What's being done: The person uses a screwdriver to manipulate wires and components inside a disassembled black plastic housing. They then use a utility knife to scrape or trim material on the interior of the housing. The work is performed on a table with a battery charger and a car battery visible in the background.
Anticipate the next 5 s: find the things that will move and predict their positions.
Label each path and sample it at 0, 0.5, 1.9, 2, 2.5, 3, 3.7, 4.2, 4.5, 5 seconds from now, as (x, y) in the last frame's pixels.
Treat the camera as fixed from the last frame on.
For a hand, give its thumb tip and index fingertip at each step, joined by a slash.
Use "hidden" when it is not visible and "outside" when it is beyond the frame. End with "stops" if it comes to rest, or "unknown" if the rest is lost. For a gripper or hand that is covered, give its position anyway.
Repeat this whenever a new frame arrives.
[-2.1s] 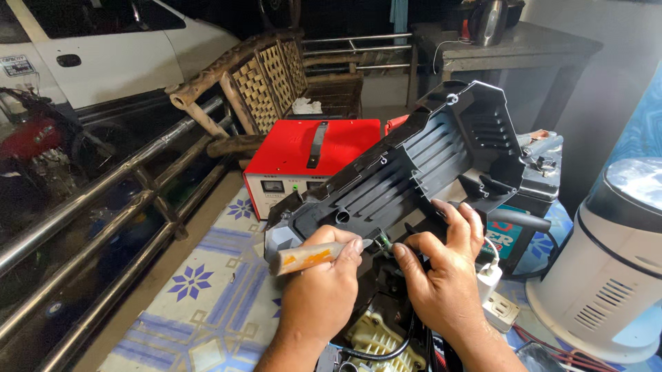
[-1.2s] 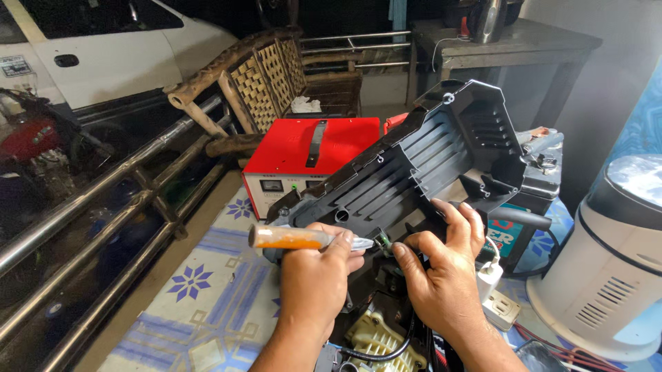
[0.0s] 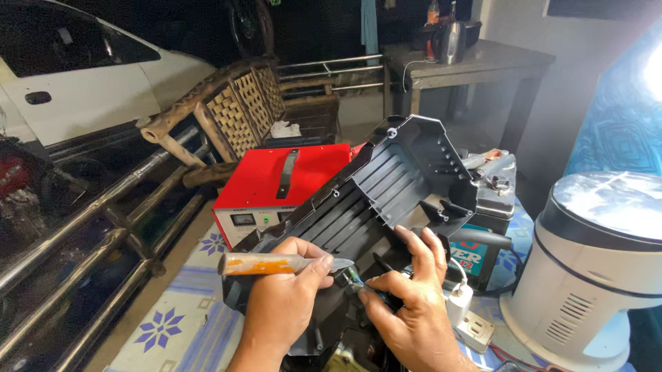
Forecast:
orange-handled knife: (284, 265) (281, 262) (281, 263) (281, 261) (283, 259) (281, 270) (292, 279) (308, 235) (298, 229) (313, 215)
left hand: (328, 254)/(325, 261) (322, 255)/(322, 262) (318, 253)/(320, 263) (318, 252)/(318, 262) (319, 251)/(319, 261) (321, 258)/(317, 270) (338, 269)/(336, 272) (333, 257)/(333, 260) (326, 256)/(325, 257) (332, 248)/(327, 241)

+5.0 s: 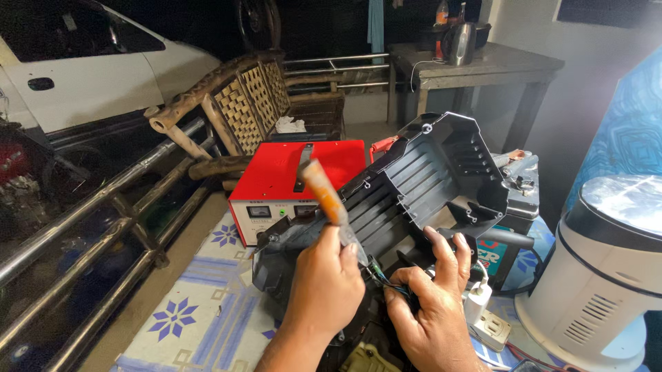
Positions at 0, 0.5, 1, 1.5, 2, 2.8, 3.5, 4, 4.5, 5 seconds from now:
orange-handled knife: (334, 210) (354, 200) (326, 222) (328, 233) (333, 240) (315, 229) (324, 246) (342, 272) (307, 238) (318, 250)
left hand: (354, 244)/(348, 238) (363, 239)/(354, 234) (351, 249)/(345, 259) (355, 256)/(348, 261) (358, 259)/(352, 269) (344, 250)/(347, 252) (353, 262)/(351, 269) (366, 269)/(358, 273) (342, 254)/(346, 265) (349, 263)/(344, 266)

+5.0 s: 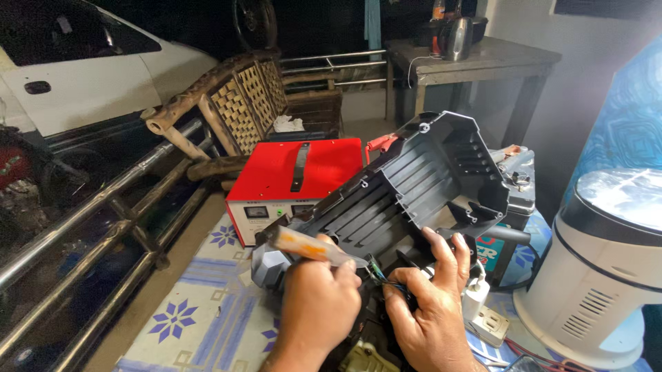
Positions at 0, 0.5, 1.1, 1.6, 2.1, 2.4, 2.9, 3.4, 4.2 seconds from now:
orange-handled knife: (318, 250) (243, 276) (342, 223) (333, 244) (326, 241) (321, 242) (317, 259) (319, 224) (363, 220)
black plastic housing shell: (392, 204) (390, 204) (392, 203) (382, 205) (385, 210) (380, 206) (401, 214) (416, 215) (428, 237)
left hand: (348, 262)/(344, 265) (304, 249)/(302, 254) (375, 207)/(381, 205) (360, 226)/(372, 236) (346, 223)/(364, 238) (340, 224)/(362, 238) (348, 240)/(364, 247) (345, 245)/(348, 247) (335, 223)/(333, 224)
right hand: (390, 292)/(393, 277) (388, 293)/(391, 278) (388, 295)/(416, 250) (413, 284)/(469, 244) (423, 280)/(502, 249) (409, 276)/(400, 281) (427, 285)/(425, 281) (436, 281)/(431, 279) (460, 291)/(490, 277)

